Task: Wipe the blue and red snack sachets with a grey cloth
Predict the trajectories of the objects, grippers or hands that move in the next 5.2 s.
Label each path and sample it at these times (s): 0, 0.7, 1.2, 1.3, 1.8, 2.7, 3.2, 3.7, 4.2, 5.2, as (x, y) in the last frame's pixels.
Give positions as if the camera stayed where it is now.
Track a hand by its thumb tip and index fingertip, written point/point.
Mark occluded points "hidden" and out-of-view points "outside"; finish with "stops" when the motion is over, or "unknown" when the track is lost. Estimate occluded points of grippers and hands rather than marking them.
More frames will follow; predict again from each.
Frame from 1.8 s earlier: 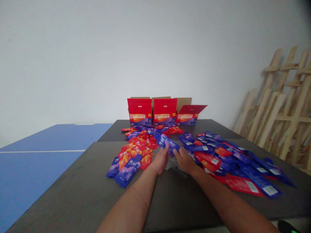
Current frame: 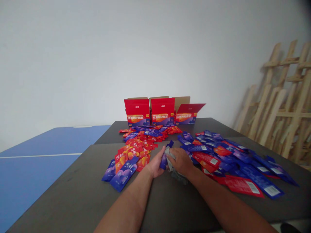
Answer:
grey cloth: (176, 170) (173, 169) (174, 168) (175, 167) (177, 161) (173, 169) (179, 161) (177, 165) (177, 160) (179, 166)
blue snack sachet: (165, 157) (160, 155) (165, 159) (165, 160) (160, 154) (164, 154) (161, 150) (165, 152) (162, 151) (167, 158)
left hand: (165, 147)/(172, 154) (158, 144)/(165, 148) (167, 150)/(171, 157) (168, 150)/(171, 158) (159, 147)/(165, 147) (167, 147)/(169, 148) (162, 146)/(163, 145) (167, 150)/(168, 148) (163, 147)/(164, 145) (170, 152)/(174, 153)
right hand: (167, 155)/(168, 154) (168, 157)/(168, 152) (167, 155)/(166, 153) (170, 151)/(169, 150) (179, 143)/(179, 143) (169, 154)/(168, 153) (175, 148)/(175, 145) (170, 156)/(169, 153) (173, 151)/(173, 149) (175, 148)/(175, 148)

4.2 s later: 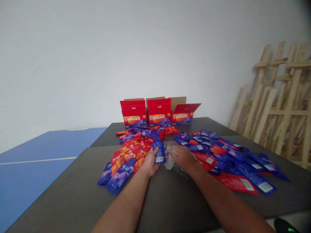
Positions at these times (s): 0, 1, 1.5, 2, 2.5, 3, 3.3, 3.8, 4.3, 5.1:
grey cloth: (173, 161) (176, 167) (165, 174) (174, 168) (166, 176) (174, 168) (173, 166) (170, 171) (175, 163) (176, 167)
blue snack sachet: (159, 151) (164, 158) (158, 153) (163, 159) (158, 152) (163, 159) (161, 153) (162, 151) (162, 153) (165, 153)
left hand: (160, 148)/(161, 146) (167, 153)/(171, 153) (155, 144)/(164, 150) (165, 150)/(171, 155) (157, 145)/(162, 153) (165, 150)/(168, 156) (162, 149)/(164, 148) (162, 147)/(165, 147) (161, 147)/(164, 147) (164, 148)/(165, 154)
right hand: (170, 152)/(170, 150) (172, 148)/(172, 148) (161, 165)/(161, 163) (169, 150)/(169, 149) (162, 163)/(161, 160) (170, 148)/(170, 149) (171, 147)/(171, 148) (165, 159)/(166, 159) (174, 146)/(175, 146) (163, 156)/(165, 156)

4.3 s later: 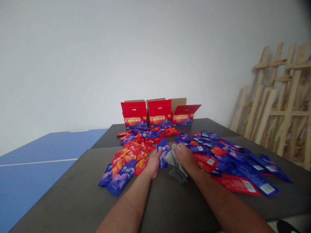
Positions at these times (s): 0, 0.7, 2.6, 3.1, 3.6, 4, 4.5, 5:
blue snack sachet: (121, 179) (121, 179) (121, 179) (128, 170) (136, 159) (158, 155) (163, 156) (162, 156)
left hand: (162, 148)/(165, 148) (164, 149)/(166, 155) unknown
right hand: (175, 147)/(176, 147) (164, 157)/(166, 158) (137, 157)/(138, 158) unknown

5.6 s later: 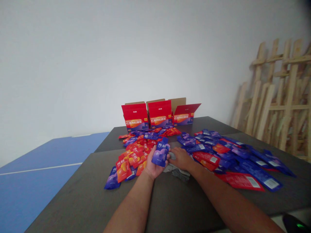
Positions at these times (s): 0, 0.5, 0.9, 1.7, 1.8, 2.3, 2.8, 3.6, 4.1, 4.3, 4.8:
grey cloth: (178, 170) (178, 170) (176, 157) (175, 168) (176, 166) (176, 161) (174, 169) (175, 163) (177, 171) (178, 168) (177, 161)
blue snack sachet: (161, 153) (160, 153) (160, 153) (165, 159) (165, 161) (159, 155) (164, 164) (158, 153) (162, 158) (163, 160) (159, 155)
left hand: (156, 146)/(167, 148) (156, 146)/(167, 147) (156, 146)/(164, 145) (165, 150)/(171, 153) (166, 151)/(170, 154) (157, 146)/(164, 148) (167, 152)/(169, 157) (156, 147)/(161, 145) (162, 150)/(167, 152) (164, 152)/(167, 153) (156, 149)/(161, 149)
right hand: (168, 159)/(168, 152) (168, 160)/(169, 155) (175, 147)/(176, 144) (166, 157)/(167, 157) (169, 153)/(170, 154) (172, 148)/(172, 144) (166, 154)/(167, 156) (170, 149)/(171, 148) (167, 157)/(168, 157) (170, 152)/(171, 152) (176, 146)/(176, 144)

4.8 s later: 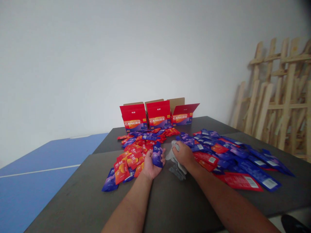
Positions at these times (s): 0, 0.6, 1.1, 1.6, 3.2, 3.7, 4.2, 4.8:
grey cloth: (176, 162) (174, 165) (177, 169) (176, 163) (168, 171) (176, 166) (170, 169) (169, 158)
blue snack sachet: (157, 156) (157, 151) (165, 158) (161, 155) (159, 151) (164, 163) (155, 156) (183, 138)
left hand: (155, 150)/(160, 150) (157, 149)/(157, 145) (169, 155)/(169, 150) (160, 150)/(163, 148) (157, 149)/(163, 155) (166, 152)/(170, 158) (153, 149)/(159, 146) (160, 149)/(166, 148)
right hand: (174, 146)/(175, 145) (168, 155)/(166, 151) (168, 155)/(169, 155) (173, 147)/(172, 147) (158, 171)/(155, 168) (171, 148)/(169, 146) (164, 157)/(163, 150) (182, 138)/(180, 134)

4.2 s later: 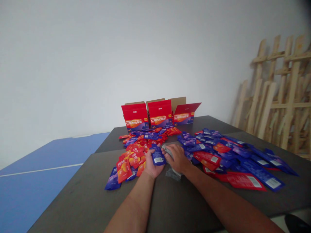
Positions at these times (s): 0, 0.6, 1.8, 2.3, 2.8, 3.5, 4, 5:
grey cloth: (173, 168) (172, 157) (172, 157) (172, 157) (172, 157) (172, 157) (172, 157) (175, 174)
blue snack sachet: (157, 155) (185, 138) hidden hidden hidden hidden hidden hidden
red snack sachet: hidden hidden (136, 160) (130, 158) (149, 150) (154, 157) (170, 162) (157, 155)
left hand: (155, 148)/(161, 145) (162, 148)/(168, 147) unknown
right hand: (166, 156)/(165, 149) (184, 138)/(182, 133) (144, 164)/(132, 152) (135, 158)/(130, 156) (158, 153)/(148, 148) (160, 150)/(158, 151) (175, 149)/(171, 151) (168, 170)/(164, 165)

